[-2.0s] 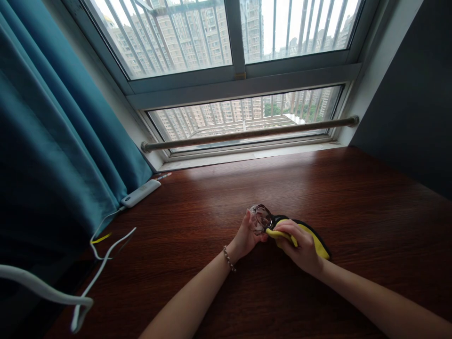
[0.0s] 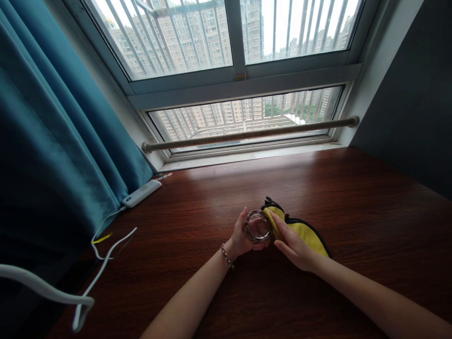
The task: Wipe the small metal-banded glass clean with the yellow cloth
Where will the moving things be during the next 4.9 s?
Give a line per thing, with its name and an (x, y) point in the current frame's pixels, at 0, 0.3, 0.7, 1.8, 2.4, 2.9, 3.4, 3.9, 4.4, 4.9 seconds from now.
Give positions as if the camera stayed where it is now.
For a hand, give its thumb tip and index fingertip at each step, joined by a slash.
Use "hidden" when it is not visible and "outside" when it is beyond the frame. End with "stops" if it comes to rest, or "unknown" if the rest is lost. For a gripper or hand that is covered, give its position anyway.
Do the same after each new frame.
small metal-banded glass: (258, 227) (261, 233) (263, 236) (255, 216) (256, 223) (252, 218) (255, 221) (253, 219) (250, 216) (255, 220)
left hand: (247, 208)/(269, 223) (253, 212)/(276, 235) (252, 212)/(274, 232) (251, 209)/(269, 214) (249, 209)/(268, 217) (246, 207)/(262, 217) (245, 207)/(265, 217) (244, 206)/(264, 216) (242, 207)/(261, 216) (245, 207)/(265, 218)
right hand: (276, 240)/(270, 214) (281, 237)/(270, 215) (282, 243)/(272, 217) (265, 269)/(255, 237) (272, 252)/(263, 221) (273, 256)/(260, 226) (277, 237)/(271, 214) (278, 240)/(270, 215) (278, 241)/(270, 217) (279, 236)/(272, 214)

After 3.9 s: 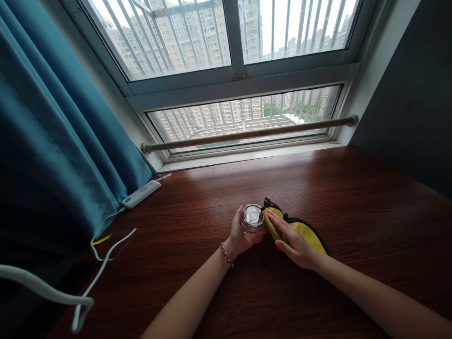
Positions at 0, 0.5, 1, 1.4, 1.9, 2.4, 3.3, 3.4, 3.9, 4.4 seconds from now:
small metal-banded glass: (252, 218) (249, 216) (254, 220) (259, 224) (252, 218) (250, 214) (272, 229) (270, 230) (257, 228) (258, 229)
left hand: (243, 206)/(264, 216) (242, 207)/(260, 216) (245, 207)/(265, 218) (249, 209)/(267, 219) (244, 207)/(263, 219) (241, 207)/(259, 210) (270, 242)/(271, 217) (265, 234)/(272, 217) (253, 213)/(267, 221) (253, 211)/(270, 226)
right hand: (277, 239)/(269, 215) (278, 240)/(269, 216) (278, 236)/(271, 214) (278, 235)/(272, 212) (277, 237)/(270, 215) (273, 242)/(269, 214) (281, 223)/(275, 211) (280, 223)/(274, 212) (271, 243)/(262, 232) (277, 241)/(263, 242)

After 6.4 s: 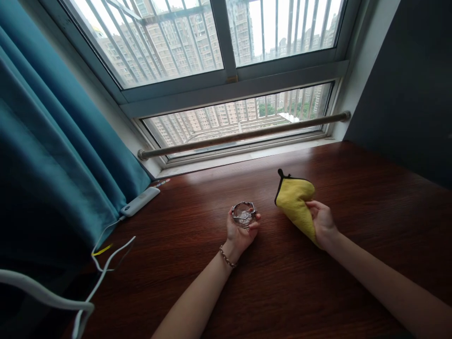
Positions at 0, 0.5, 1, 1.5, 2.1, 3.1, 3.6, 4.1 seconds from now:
small metal-banded glass: (244, 214) (244, 213) (242, 213) (241, 213) (247, 215) (314, 179) (365, 167) (373, 171)
yellow cloth with black trim: (315, 195) (328, 177) (288, 223) (293, 212) (295, 215) stops
left hand: (236, 208)/(251, 210) (236, 208)/(251, 210) (234, 209)/(249, 208) (234, 209)/(249, 208) (238, 207)/(257, 211) (256, 211)/(277, 216) (256, 210)/(279, 219) (257, 210)/(279, 220)

